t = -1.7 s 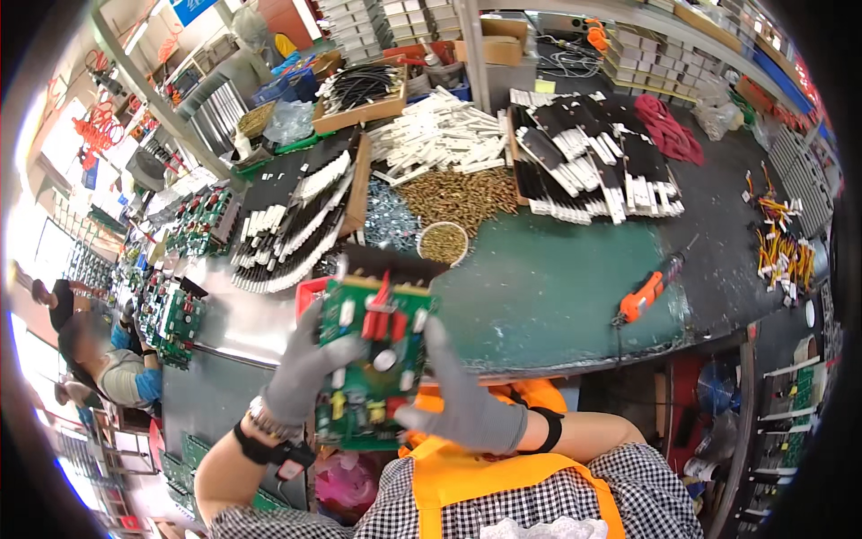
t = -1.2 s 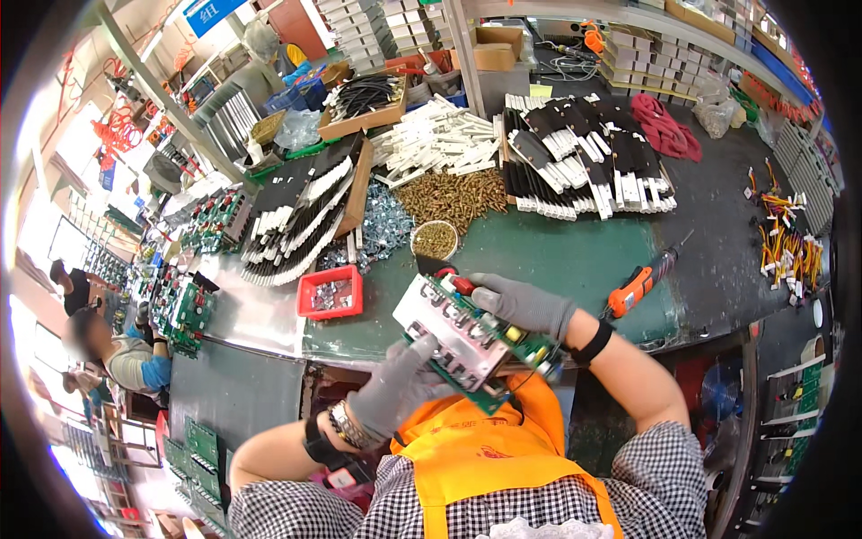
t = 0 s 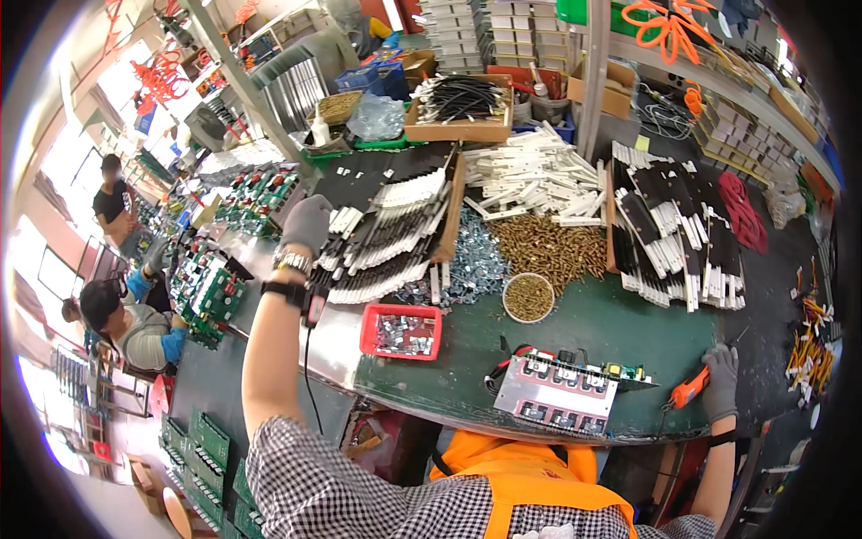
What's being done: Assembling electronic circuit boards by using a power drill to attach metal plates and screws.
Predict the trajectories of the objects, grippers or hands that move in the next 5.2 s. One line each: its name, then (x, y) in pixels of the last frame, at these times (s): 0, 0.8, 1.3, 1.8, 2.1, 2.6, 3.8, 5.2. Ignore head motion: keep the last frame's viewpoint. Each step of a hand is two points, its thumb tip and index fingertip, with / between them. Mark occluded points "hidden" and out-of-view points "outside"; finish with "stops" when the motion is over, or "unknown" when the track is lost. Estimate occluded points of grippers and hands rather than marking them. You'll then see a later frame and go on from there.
orange electric drill: (695, 384) hidden hidden (775, 426) (692, 434) (663, 418) (623, 364) (561, 362)
black plate with white bracket: hidden hidden (351, 235) (476, 376) (490, 396) (490, 397) (494, 383) (495, 383)
left hand: (329, 212)/(331, 211) (362, 217)/(358, 217) (359, 208)/(361, 212) (472, 412)/(494, 401) (477, 433)/(492, 427) (479, 435)/(492, 427) (495, 417)/(503, 416) (502, 418)/(508, 420)
right hand: (712, 374)/(709, 358) (745, 379)/(757, 355) unknown

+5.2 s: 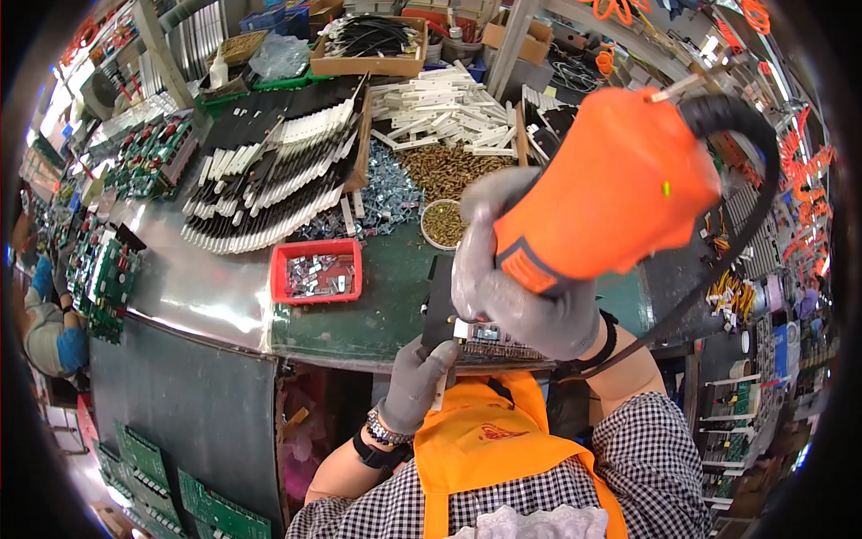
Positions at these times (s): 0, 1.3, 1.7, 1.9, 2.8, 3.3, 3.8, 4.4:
orange electric drill: (579, 216) (546, 163) (738, 229) (730, 241) (735, 251) (721, 261) (737, 262) (723, 256)
black plate with white bracket: (440, 307) (442, 314) (473, 303) stops
short white metal strip: hidden hidden hidden hidden hidden (510, 147) (545, 157) (567, 273)
brass screw: hidden hidden hidden hidden (468, 276) (507, 271) (529, 303) (518, 329)
left hand: (453, 347)/(458, 350) (451, 356)/(456, 357) (477, 201)/(481, 200) (487, 205)/(489, 209) (559, 235)/(546, 239) (478, 155)/(478, 148) (511, 146)/(514, 150) (539, 260)/(536, 267)
right hand: (525, 265)/(517, 207) (472, 208)/(476, 167) (735, 234)/(736, 179) (728, 251)/(734, 207) (738, 272)/(749, 215) (740, 266)/(741, 233) (752, 273)/(755, 227) (709, 287)/(711, 231)

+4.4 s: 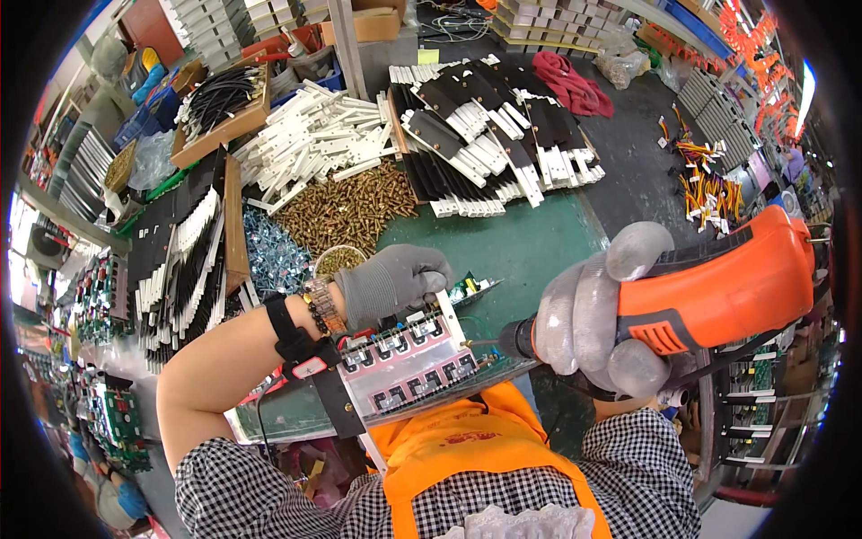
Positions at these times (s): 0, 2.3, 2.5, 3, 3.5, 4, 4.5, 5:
orange electric drill: (663, 307) hidden hidden (703, 308) (665, 248) (608, 240) (578, 237) (577, 218)
brass screw: hidden hidden hidden (438, 286) (440, 312) (453, 312) stops
left hand: (444, 283)/(446, 289) (394, 214)/(394, 212) (393, 215)/(392, 212) (433, 305)/(438, 290) (443, 325)/(449, 279) (438, 311)/(440, 271) (440, 312)/(446, 275) (441, 313)/(449, 276)

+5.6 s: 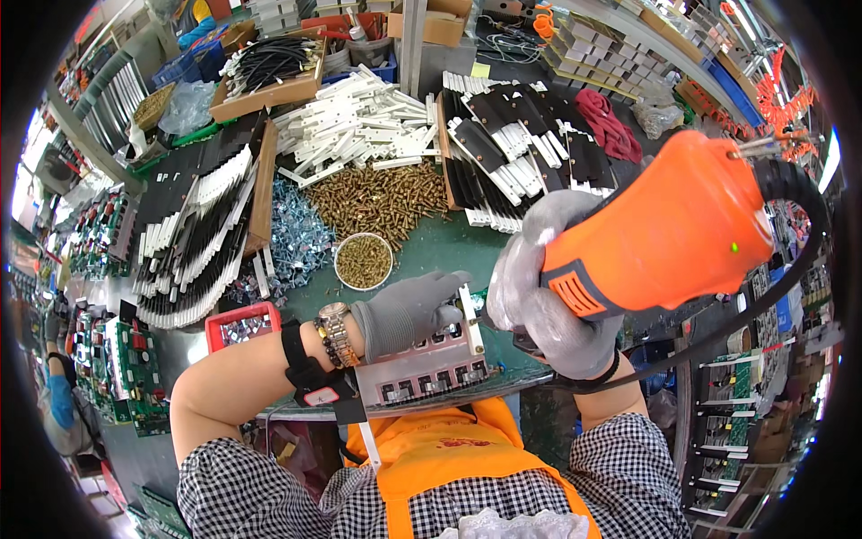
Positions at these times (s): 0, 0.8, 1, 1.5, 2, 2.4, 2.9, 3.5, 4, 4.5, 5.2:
green circuit board with metal heatsink: (422, 362) (422, 362) (422, 362) (422, 362) (422, 362) (422, 362) (441, 349) (520, 298) (441, 336) (455, 337) (455, 337)
orange electric drill: (626, 253) (630, 271) (658, 328) (649, 364) (642, 320) (591, 296) (669, 300) (625, 350) (625, 350) (614, 322) (630, 326)
black plate with white bracket: (350, 402) (350, 402) (350, 402) (350, 402) (350, 402) (350, 402) (384, 397) (440, 387) (480, 378) (504, 372) (504, 372)
short white metal strip: (470, 319) (470, 319) (470, 319) (470, 319) (470, 319) (470, 320) (469, 320) (591, 294) hidden hidden hidden
left hand: (457, 316)/(469, 285) (459, 313)/(468, 279) (459, 314)/(467, 275) (459, 315)/(466, 277) (455, 306)/(464, 274) (469, 344)/(473, 306) (449, 385)/(470, 295) (484, 437)/(371, 262) (276, 323)/(279, 306) (322, 261)/(328, 260) (363, 199)/(368, 189)
right hand: (517, 291)/(513, 247) (535, 312)/(537, 291) (562, 341)/(571, 318) (532, 396)/(576, 334) (511, 350)/(530, 287) (495, 332)/(513, 282) (610, 327)/(613, 268) (538, 381)/(554, 269) (440, 380)/(415, 303) (630, 304)/(621, 277) (613, 306)/(626, 285)

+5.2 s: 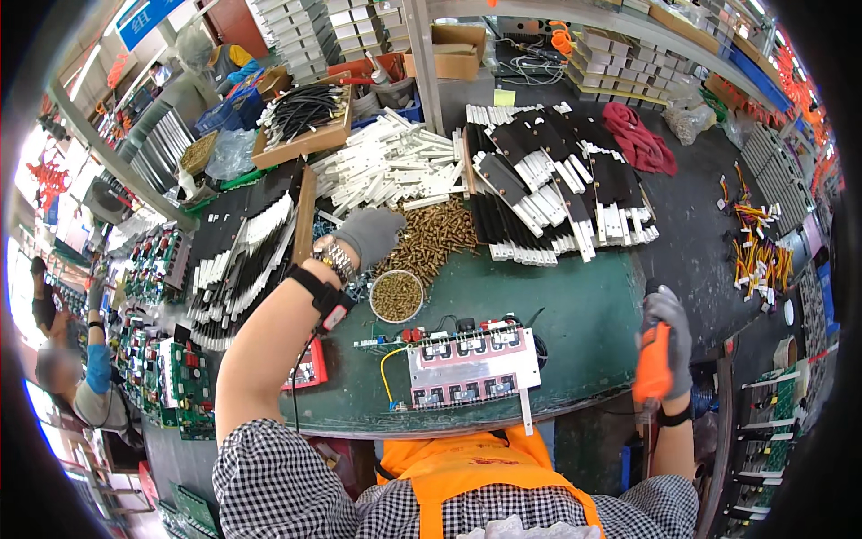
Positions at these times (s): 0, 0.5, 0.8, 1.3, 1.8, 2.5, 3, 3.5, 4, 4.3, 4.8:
orange electric drill: (655, 353) (737, 357) (727, 365) (711, 355) (699, 340) (705, 311) (712, 338) (650, 378) (576, 379) (519, 379) (442, 387)
short white metal strip: hidden hidden hidden hidden hidden hidden (420, 192) (404, 344) (376, 352) (399, 343) (406, 342)
brass screw: hidden hidden hidden (528, 309) (514, 329) (524, 334) (510, 357) (443, 385) (410, 386) (401, 383) (397, 377)
left hand: (395, 236)/(401, 227) (436, 225)/(437, 214) (438, 223)/(433, 217) (502, 326)/(511, 314) (473, 358)/(483, 354) (437, 195)/(431, 173) (415, 207)/(410, 190) (410, 346)/(426, 302) (390, 342)/(400, 311) (416, 330)/(421, 305) (422, 330)/(427, 309)
right hand: (642, 331)/(653, 308) (740, 368)/(757, 286) (731, 384)/(758, 290) (732, 388)/(768, 282) (728, 369)/(722, 288) (738, 310)/(740, 248) (742, 338)/(748, 262) (646, 425)/(671, 269) (542, 438)/(566, 258) (484, 435)/(490, 277) (419, 422)/(403, 314)

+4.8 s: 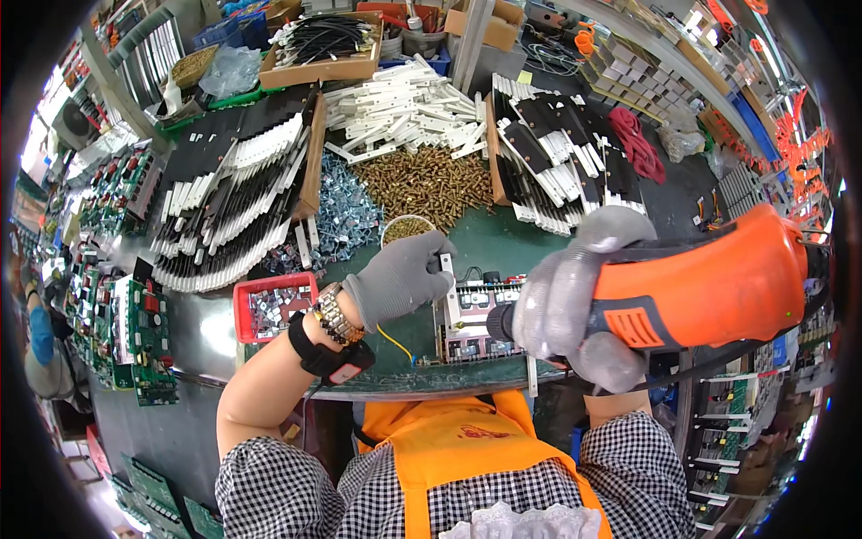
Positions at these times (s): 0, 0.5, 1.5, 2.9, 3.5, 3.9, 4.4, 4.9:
orange electric drill: (646, 299) (615, 316) (687, 273) (717, 328) (661, 243) (609, 236) (575, 217) (588, 246)
brass screw: hidden hidden hidden (459, 308) (463, 302) (426, 288) (405, 288) (419, 306)
left hand: (447, 281)/(449, 261) (455, 279)/(452, 260) (420, 197)/(423, 189) (448, 311)/(462, 309) (439, 262)/(445, 218) (450, 274)/(455, 262) (450, 271)/(456, 259) (454, 266)/(457, 261)
right hand: (586, 351)/(593, 234) (510, 377)/(524, 223) (673, 310)/(672, 208) (723, 371)/(758, 248) (665, 253)/(652, 168) (529, 279)/(545, 191) (495, 258)/(512, 191) (482, 273)/(501, 226)

